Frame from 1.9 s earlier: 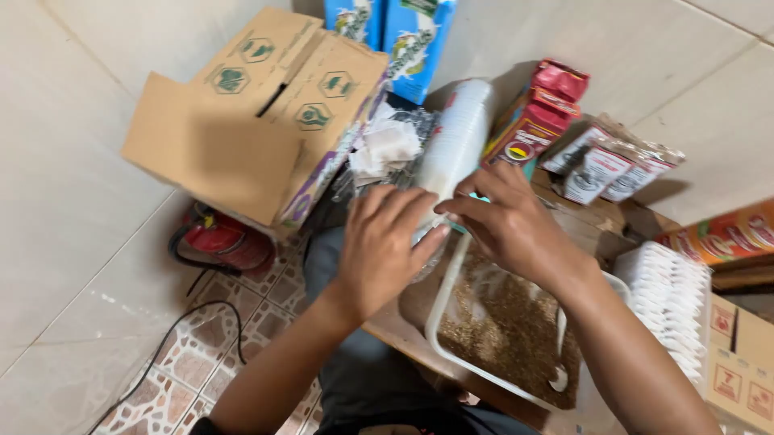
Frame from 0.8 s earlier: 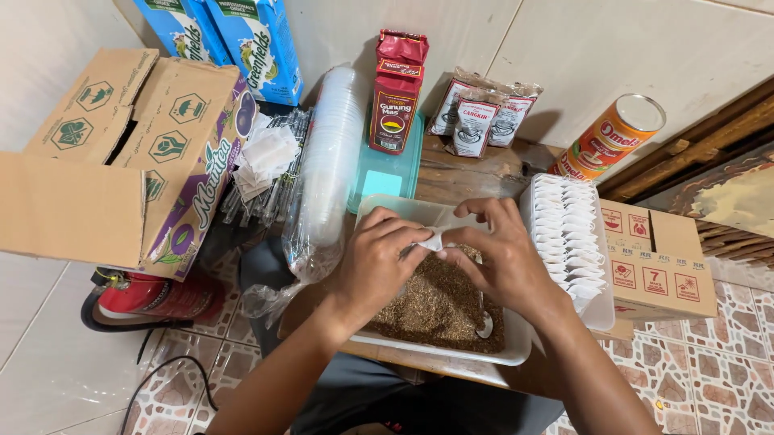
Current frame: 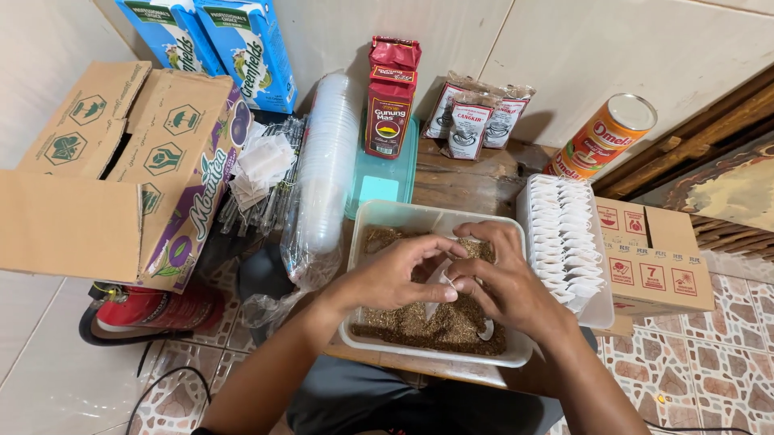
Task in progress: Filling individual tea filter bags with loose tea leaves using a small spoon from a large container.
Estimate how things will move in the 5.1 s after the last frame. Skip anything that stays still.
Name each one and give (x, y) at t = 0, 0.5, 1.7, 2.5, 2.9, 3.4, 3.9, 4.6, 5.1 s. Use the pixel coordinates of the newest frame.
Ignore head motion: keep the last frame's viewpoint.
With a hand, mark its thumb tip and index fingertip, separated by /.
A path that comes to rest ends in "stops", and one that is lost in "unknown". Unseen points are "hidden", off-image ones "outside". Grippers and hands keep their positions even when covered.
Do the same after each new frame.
white tea filter bag: (443, 278) (434, 277) (439, 259) (421, 258) (420, 259) (419, 257) stops
small metal spoon: (487, 324) (487, 324) (487, 324) (487, 324) (478, 304) (505, 330) (498, 280) (497, 292) (496, 299)
left hand: (457, 298)/(466, 258) (458, 300)/(462, 249) (447, 274)/(458, 240) (426, 279)/(436, 244) (423, 278)/(435, 242) (427, 277)/(436, 245) (428, 276)/(436, 241) (426, 269)/(430, 231) (425, 270)/(430, 230)
right hand: (453, 286)/(450, 279) (450, 295)/(459, 300) (474, 283)/(464, 277) (487, 265)/(492, 272) (469, 269)/(475, 264) (492, 333)/(492, 335) (505, 280)/(496, 266) (492, 318)/(484, 312) (492, 306)/(489, 297)

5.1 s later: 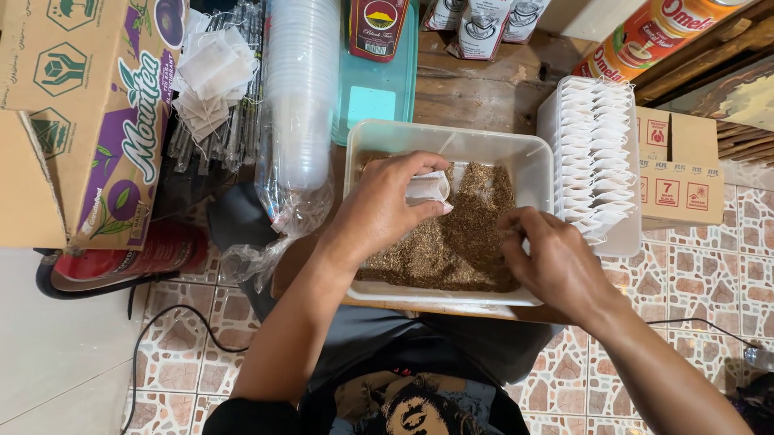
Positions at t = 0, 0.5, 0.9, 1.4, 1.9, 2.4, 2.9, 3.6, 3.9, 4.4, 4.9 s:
white tea filter bag: (428, 187) (432, 188) (431, 191) (417, 190) (420, 193) (423, 199) (422, 200) (411, 183) (421, 181) (426, 187) (425, 190)
small metal spoon: (514, 232) (489, 242) (464, 254) (466, 222) (475, 219) (515, 195) (481, 168) (464, 186) (521, 160) (466, 219) (460, 230)
left hand: (439, 208)/(445, 157) (446, 211)/(452, 161) (445, 219)/(453, 166) (427, 214)/(427, 165) (436, 215)/(437, 172) (433, 219)/(439, 172) (423, 218)/(430, 172) (423, 197)/(420, 156) (434, 200)/(423, 154) (442, 202)/(434, 157) (436, 206)/(435, 159)
right hand: (511, 241)/(507, 230) (486, 244)/(474, 244) (491, 256)/(475, 252) (481, 219)/(468, 213) (490, 210)/(477, 205) (543, 179)/(533, 158) (511, 152)/(500, 127) (487, 186)/(474, 169) (565, 152)/(559, 140) (485, 210)/(469, 205) (464, 221)/(452, 217)

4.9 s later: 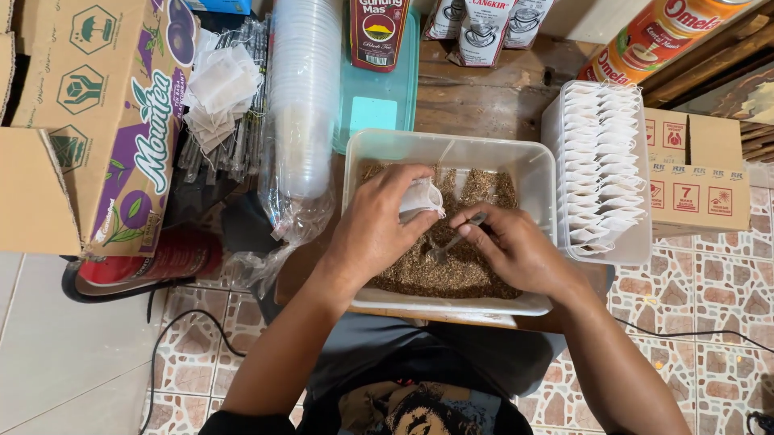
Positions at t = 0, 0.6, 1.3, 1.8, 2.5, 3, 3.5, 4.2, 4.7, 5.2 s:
small metal spoon: (457, 237) (478, 222) (524, 199) (491, 168) (460, 189) (466, 189) (498, 212) (458, 239) (473, 235) (494, 226)
left hand: (432, 213)/(430, 167) (427, 211)/(426, 167) (426, 216)/(426, 169) (442, 232)/(429, 171) (435, 215)/(431, 147) (429, 213)/(432, 161) (436, 216)/(422, 164) (430, 219)/(431, 168) stops
right hand: (461, 228)/(449, 224) (487, 217)/(480, 204) (546, 177)/(544, 161) (517, 154)/(511, 136) (476, 182)/(466, 175) (486, 180)/(476, 167) (524, 207)/(520, 194) (464, 231)/(454, 225) (485, 219)/(474, 205) (511, 206)/(502, 189)

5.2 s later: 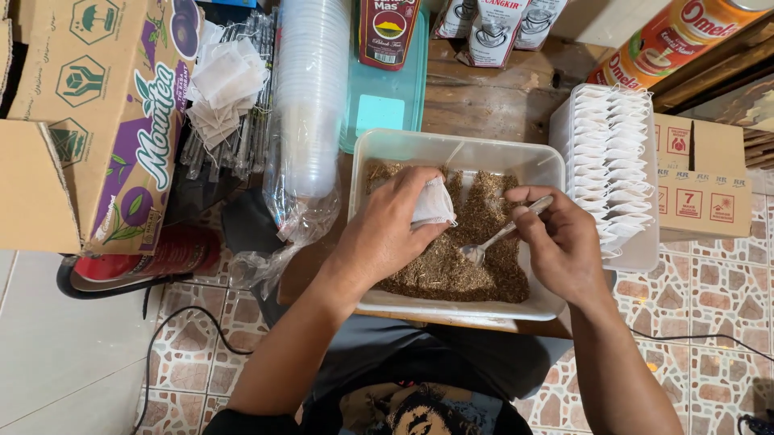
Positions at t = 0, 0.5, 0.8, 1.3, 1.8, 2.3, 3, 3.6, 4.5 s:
small metal spoon: (504, 230) (547, 193) (535, 187) (508, 190) (510, 185) (510, 188) (504, 197) (507, 192) (483, 228)
left hand: (440, 221)/(438, 171) (442, 234)/(441, 186) (451, 238)/(441, 186) (465, 240)/(451, 176) (449, 231)/(454, 185) (457, 235)/(457, 183) (450, 234)/(453, 184) (453, 232)/(457, 182) (435, 217)/(429, 170)
right hand: (522, 210)/(513, 193) (582, 171)/(583, 145) (562, 163)/(564, 140) (533, 175)/(533, 144) (534, 176)/(526, 167) (529, 188)/(534, 172) (511, 187)/(507, 178) (523, 182)/(521, 171) (499, 218)/(494, 205)

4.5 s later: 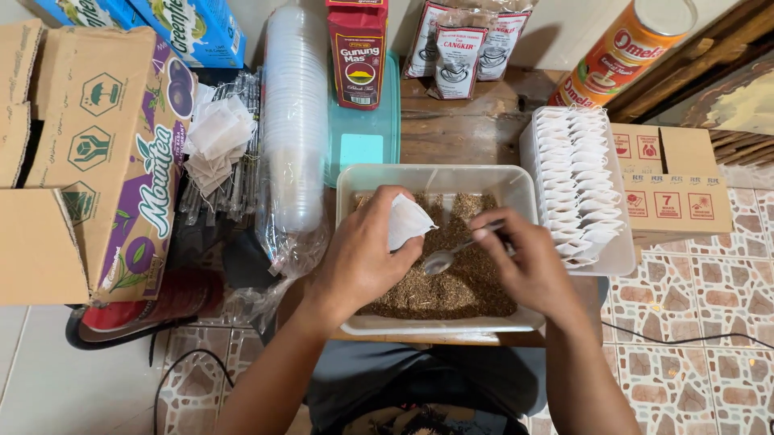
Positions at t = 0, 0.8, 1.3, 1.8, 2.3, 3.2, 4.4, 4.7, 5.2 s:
white tea filter bag: (408, 220) (423, 220) (420, 223) (419, 225) (418, 226) (424, 233) (431, 225) (429, 225) (431, 231)
small metal spoon: (463, 247) (441, 265) (445, 261) (448, 260) (454, 264) (511, 201) (481, 211) (471, 212) (476, 227)
left hand: (417, 240)/(408, 198) (432, 238)/(422, 201) (436, 244)/(429, 203) (426, 247)/(431, 200) (431, 246)/(430, 197) (432, 251)/(428, 211) (440, 250)/(434, 205) (440, 252)/(431, 211) (440, 255)/(439, 223)
right hand: (477, 236)/(471, 225) (442, 260)/(435, 259) (451, 257)/(442, 255) (452, 254)/(447, 250) (461, 248)/(452, 244) (534, 180)/(534, 163) (502, 211)/(510, 201) (487, 203)/(483, 200) (492, 218)/(486, 216)

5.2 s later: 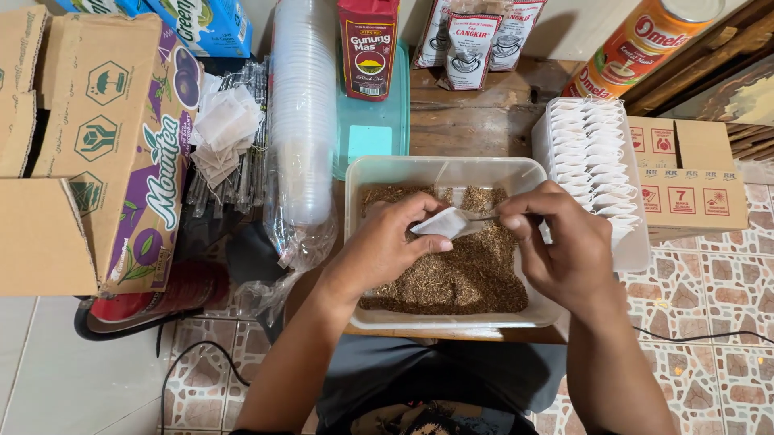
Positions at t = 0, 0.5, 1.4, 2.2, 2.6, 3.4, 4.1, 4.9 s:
white tea filter bag: (441, 224) (444, 221) (427, 209) (429, 215) (426, 212) (429, 219) (448, 214) (431, 207)
small metal spoon: (489, 219) (495, 217) (504, 207) (448, 250) (459, 241) (525, 183) (512, 179) (476, 187)
left hand: (450, 247)/(449, 215) (450, 242)/(445, 219) (449, 227)/(430, 175) (449, 232)/(440, 178) (445, 230)/(437, 179) (448, 243)/(433, 193) (443, 243)/(442, 188) (440, 231)/(436, 188)
right hand: (506, 210)/(499, 208) (521, 208)/(513, 207) (531, 193)/(528, 187) (460, 242)/(453, 240) (470, 230)/(462, 220) (547, 155)/(550, 148) (534, 168)/(540, 161) (497, 177)/(500, 173)

